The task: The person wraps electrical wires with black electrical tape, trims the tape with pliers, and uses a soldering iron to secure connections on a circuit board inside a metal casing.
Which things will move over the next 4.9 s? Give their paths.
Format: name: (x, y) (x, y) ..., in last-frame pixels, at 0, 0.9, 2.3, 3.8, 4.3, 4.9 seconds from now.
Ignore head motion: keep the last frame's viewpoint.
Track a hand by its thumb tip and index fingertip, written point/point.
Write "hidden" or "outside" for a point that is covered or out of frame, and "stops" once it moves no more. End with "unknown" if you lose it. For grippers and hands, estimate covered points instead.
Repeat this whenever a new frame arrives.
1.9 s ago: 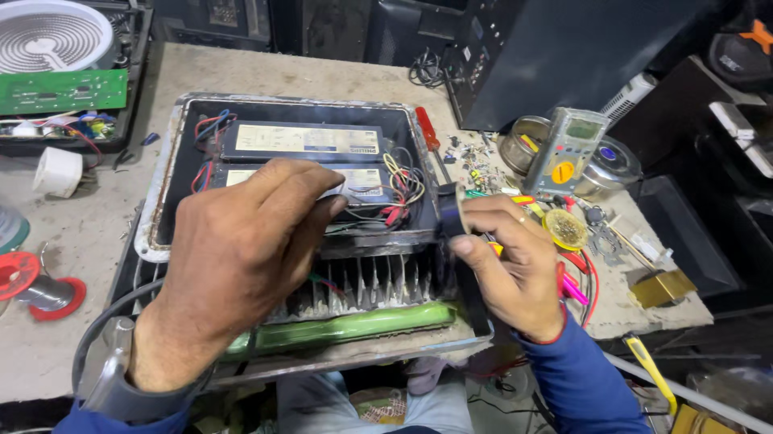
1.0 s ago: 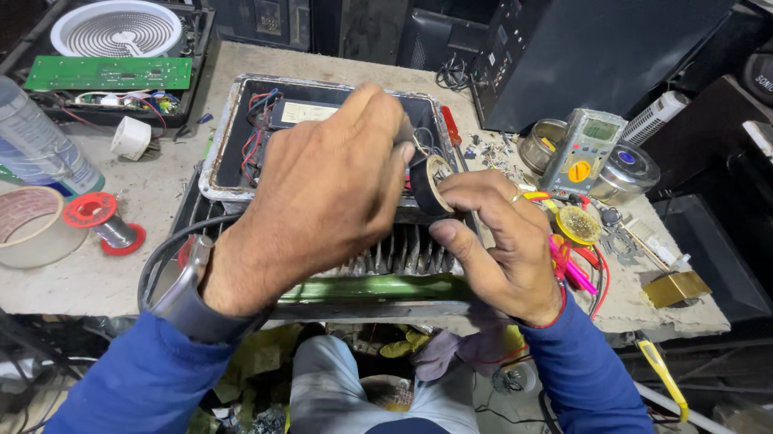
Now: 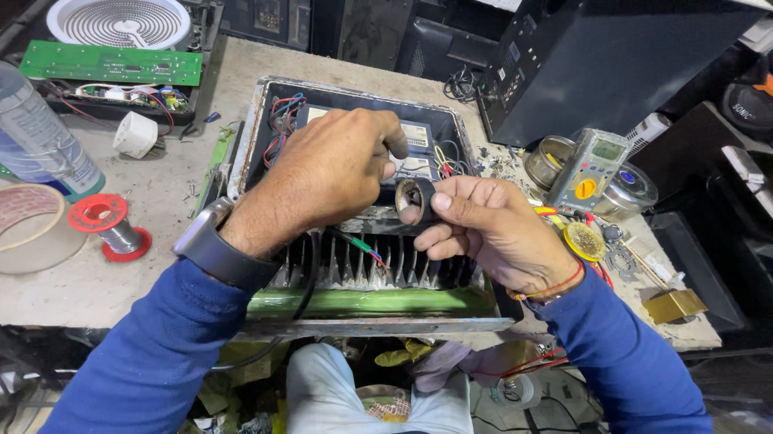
black electrical tape roll: (414, 201) (423, 198) (411, 161) (396, 178) (417, 140) (408, 177)
dark spliced wire: hidden hidden (407, 142) hidden (393, 170) hidden
left hand: (386, 170)/(393, 156) (416, 168)/(394, 163) (375, 179)/(398, 146) (393, 166)/(389, 155) (391, 169)/(391, 159) (397, 185)/(401, 166)
right hand: (443, 197)/(421, 204) (453, 198)/(430, 195) (412, 152)/(406, 125) (404, 190)/(411, 200) (418, 191)/(414, 138) (407, 143)/(408, 163)

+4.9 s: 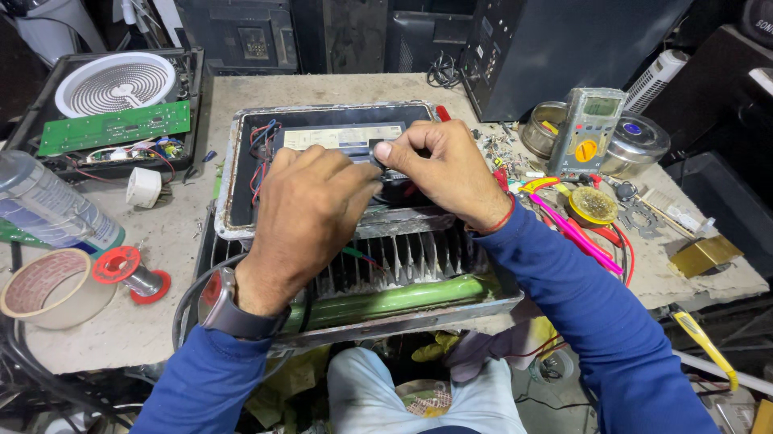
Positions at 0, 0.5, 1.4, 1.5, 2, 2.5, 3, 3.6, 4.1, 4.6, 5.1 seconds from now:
black electrical tape roll: (390, 181) (381, 184) (404, 173) (382, 147) (382, 189) (387, 186) (384, 140) (380, 193) (382, 136) (387, 180) (390, 155)
left hand: (372, 192)/(371, 174) (370, 185)/(373, 169) (362, 181)/(371, 174) (368, 185)/(368, 185) (365, 185)/(370, 166) (374, 179)/(375, 170) (372, 176)/(368, 169) (360, 177)/(356, 179) (371, 176)/(365, 186) (372, 167)/(359, 168) (370, 160)/(364, 166)
right hand: (380, 149)/(388, 166) (378, 204)/(398, 189) (420, 141)/(415, 161) (412, 158)/(387, 142) (395, 154)/(403, 133) (375, 206)/(398, 194) (394, 181)/(386, 129) (371, 162)/(371, 145) (386, 157)/(401, 108) (404, 225)/(388, 188) (397, 191)/(403, 128)

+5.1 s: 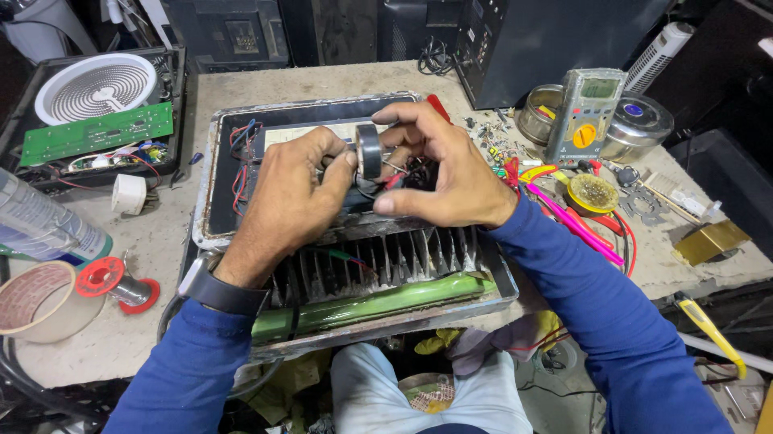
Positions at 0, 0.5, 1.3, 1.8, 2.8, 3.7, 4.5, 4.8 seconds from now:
black electrical tape roll: (368, 151) (372, 190) (380, 189) (376, 159) (378, 185) (382, 174) (379, 151) (378, 183)
dark spliced wire: (360, 183) hidden hidden hidden (364, 160) hidden hidden hidden
left hand: (351, 156)/(346, 161) (355, 173)/(349, 176) (354, 170)/(349, 175) (365, 187)/(362, 175) (351, 167)/(347, 174) (361, 167)/(348, 166) (360, 170)/(349, 173) (366, 187)/(359, 183)
right hand: (377, 188)/(380, 121) (360, 157)/(363, 151) (366, 165)/(373, 176) (389, 137)/(392, 144) (399, 201)/(377, 126) (374, 214)/(364, 180) (369, 191)/(372, 176) (380, 155)/(386, 141)

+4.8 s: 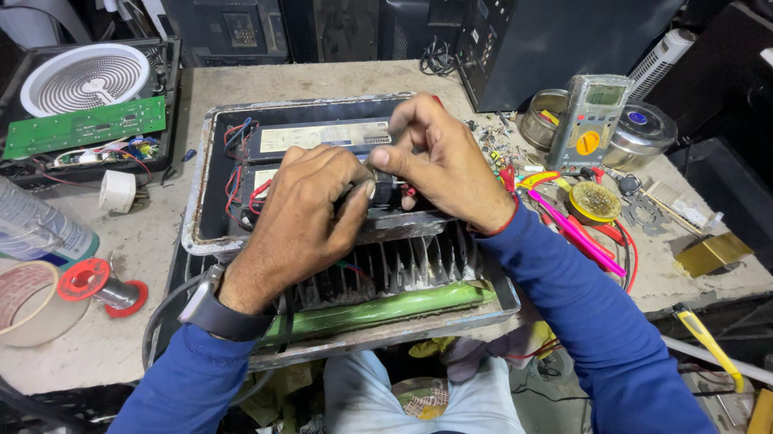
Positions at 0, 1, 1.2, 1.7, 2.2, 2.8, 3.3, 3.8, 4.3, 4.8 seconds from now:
black electrical tape roll: (379, 187) (366, 191) (368, 183) (362, 181) (358, 179) (338, 138) (351, 146) (350, 178) (347, 155) (357, 146)
dark spliced wire: hidden (362, 163) (362, 157) (367, 165) (370, 160) (373, 154) (368, 158) (363, 161) (371, 154) (379, 148)
left hand: (367, 192)/(359, 187) (357, 172)/(345, 175) (358, 172)/(349, 173) (396, 221)/(369, 99) (366, 227)/(377, 161) (368, 142)/(371, 162) (359, 144)/(348, 102) (367, 179)/(360, 148) (379, 186)/(371, 142) (364, 168)/(367, 132)
right hand: (381, 158)/(388, 143) (384, 173)/(363, 169) (383, 170)/(369, 157) (383, 170)/(388, 164) (381, 165)/(388, 162) (380, 162)/(383, 160) (379, 158)/(386, 158) (376, 162)/(384, 161) (378, 163)/(382, 160) (381, 157)/(386, 155)

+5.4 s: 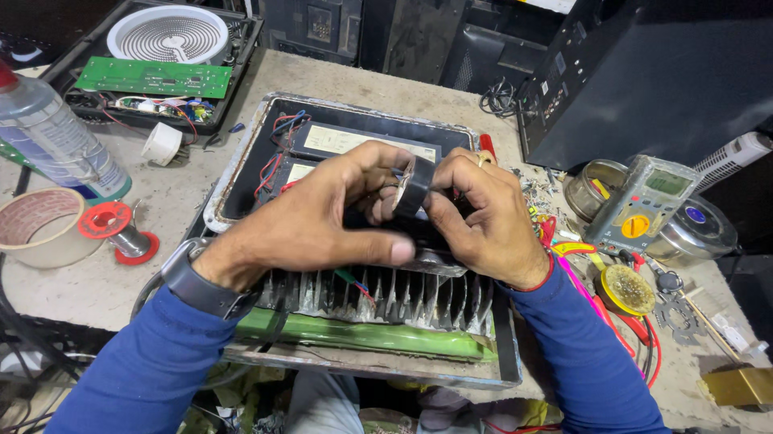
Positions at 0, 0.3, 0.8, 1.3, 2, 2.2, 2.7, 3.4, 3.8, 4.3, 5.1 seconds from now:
black electrical tape roll: (413, 187) (403, 165) (391, 208) (387, 169) (385, 197) (391, 196) (384, 143) (384, 163) (394, 208) (405, 162) (415, 161)
left hand: (413, 246)/(427, 170) (420, 162)/(380, 115) (404, 218)/(386, 190) (412, 210)/(415, 186) (409, 212)/(410, 187) (398, 173)/(401, 204) (417, 152)/(390, 197) (424, 174)/(384, 110) (404, 213)/(407, 165) (411, 186)/(392, 147) (414, 181)/(389, 142)

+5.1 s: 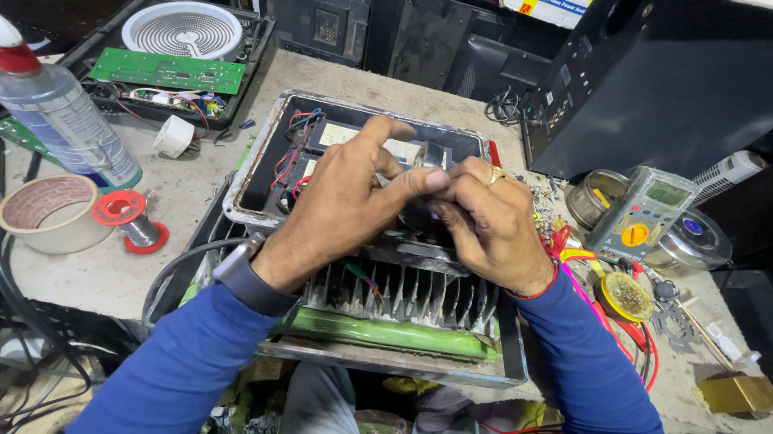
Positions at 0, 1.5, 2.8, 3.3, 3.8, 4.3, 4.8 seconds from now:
black electrical tape roll: (432, 160) (422, 187) (418, 181) (425, 184) (430, 184) (409, 169) (413, 166)
dark spliced wire: hidden (425, 184) (417, 201) (419, 213) (420, 214) (409, 201) (409, 201)
cream wire bundle with red ends: hidden hidden (467, 197) (467, 197) (456, 213) (470, 192) (465, 204)
left hand: (432, 180)/(407, 142) (383, 204)/(414, 163) (399, 197)/(391, 186) (402, 198)/(393, 191) (401, 204)/(397, 196) (388, 194)/(377, 185) (385, 185)/(375, 178)
right hand: (436, 206)/(441, 198) (439, 193)/(438, 193) (417, 229)/(445, 214) (439, 247)/(449, 236) (461, 220)/(456, 202) (489, 173)/(470, 186) (522, 187)/(501, 196)

